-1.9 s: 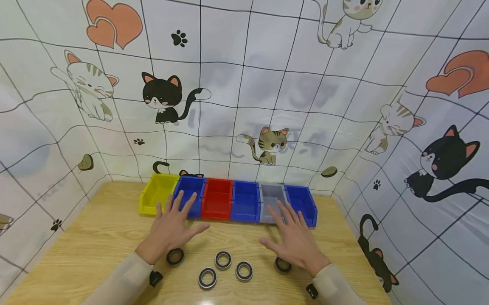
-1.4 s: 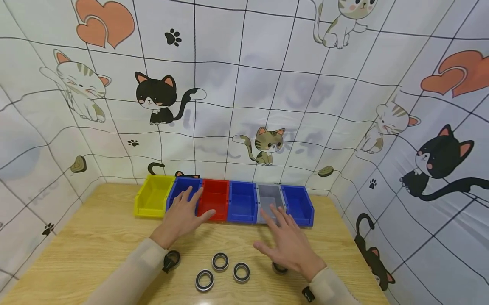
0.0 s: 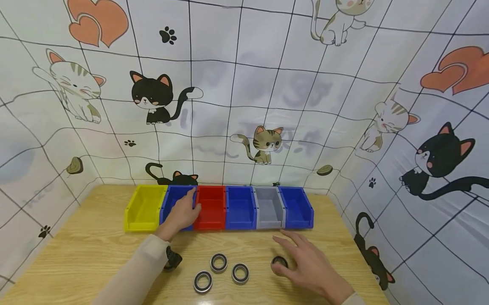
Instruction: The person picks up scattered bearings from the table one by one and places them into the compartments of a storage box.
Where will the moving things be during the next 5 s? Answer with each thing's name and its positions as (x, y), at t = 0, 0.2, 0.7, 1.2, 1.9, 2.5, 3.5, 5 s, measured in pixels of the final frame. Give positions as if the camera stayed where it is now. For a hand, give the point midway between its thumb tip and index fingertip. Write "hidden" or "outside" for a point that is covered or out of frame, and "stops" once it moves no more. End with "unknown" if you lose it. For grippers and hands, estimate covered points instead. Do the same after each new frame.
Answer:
multicolored compartment storage box: (224, 208) (223, 211) (223, 219) stops
black and silver bearing: hidden (301, 260) (301, 260) (301, 260) (301, 259) (302, 260) (303, 249) (295, 219)
left hand: (200, 195) (198, 199) (197, 205) stops
right hand: (276, 251) (283, 253) (295, 263) (297, 264) (296, 264) (297, 264) (299, 254) (297, 223)

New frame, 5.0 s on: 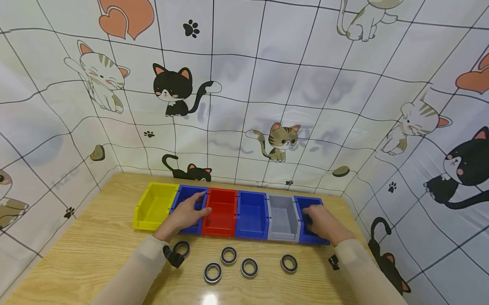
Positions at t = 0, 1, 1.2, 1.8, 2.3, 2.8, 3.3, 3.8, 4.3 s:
right hand: (309, 223) (312, 218) (312, 221) (291, 251) (289, 261) (286, 267) stops

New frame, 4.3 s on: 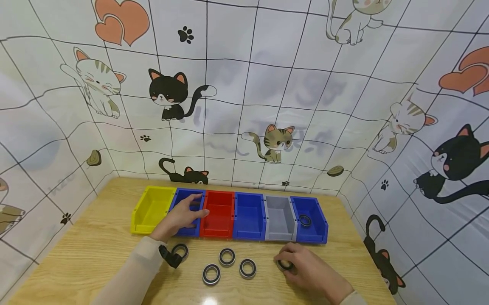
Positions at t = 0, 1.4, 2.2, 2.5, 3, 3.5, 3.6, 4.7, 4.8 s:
black and silver bearing: (285, 263) (284, 230) (277, 217) stops
right hand: (282, 268) (281, 232) (276, 220) (275, 220) (275, 220) (276, 222) (276, 225) (254, 261) (252, 263)

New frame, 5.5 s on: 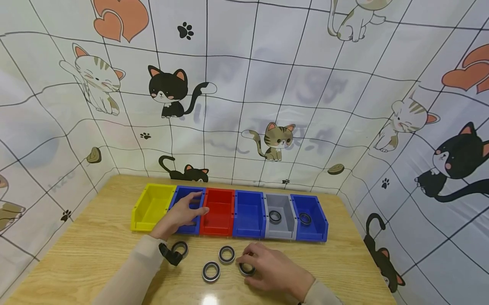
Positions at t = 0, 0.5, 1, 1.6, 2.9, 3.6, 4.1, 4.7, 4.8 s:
black and silver bearing: (247, 267) (247, 267) (247, 266) (246, 266) (248, 243) (248, 219) (247, 214) stops
right hand: (243, 272) (243, 272) (243, 273) (243, 274) (246, 250) (245, 225) (246, 218) stops

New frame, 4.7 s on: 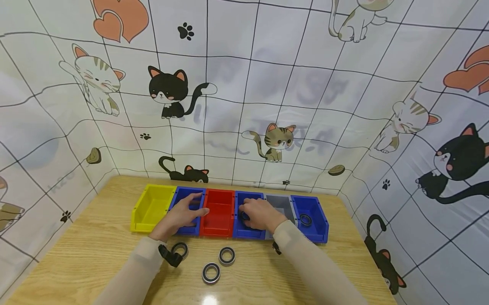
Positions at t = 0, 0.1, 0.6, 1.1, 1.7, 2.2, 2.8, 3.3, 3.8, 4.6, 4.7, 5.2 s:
left hand: (208, 203) (208, 203) (209, 202) (208, 203) (208, 202) (208, 203) (209, 204) (218, 218) (237, 253) (237, 263) stops
right hand: (246, 219) (246, 219) (245, 215) (264, 201) stops

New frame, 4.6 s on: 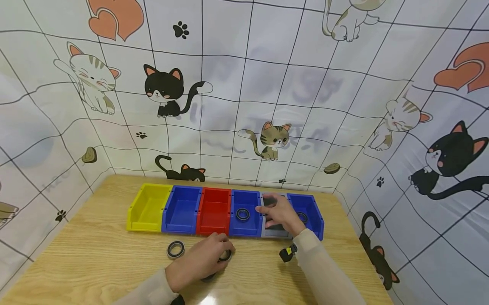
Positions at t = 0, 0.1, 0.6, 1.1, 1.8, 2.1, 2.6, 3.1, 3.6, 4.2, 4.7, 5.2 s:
black and silver bearing: (225, 254) (225, 254) (225, 255) (225, 253) (218, 230) (217, 221) (217, 219) (217, 216) stops
left hand: (233, 261) (233, 261) (233, 261) (233, 259) (228, 234) (225, 225) (224, 215) (224, 215) (222, 223) (221, 268) (217, 279) (217, 279)

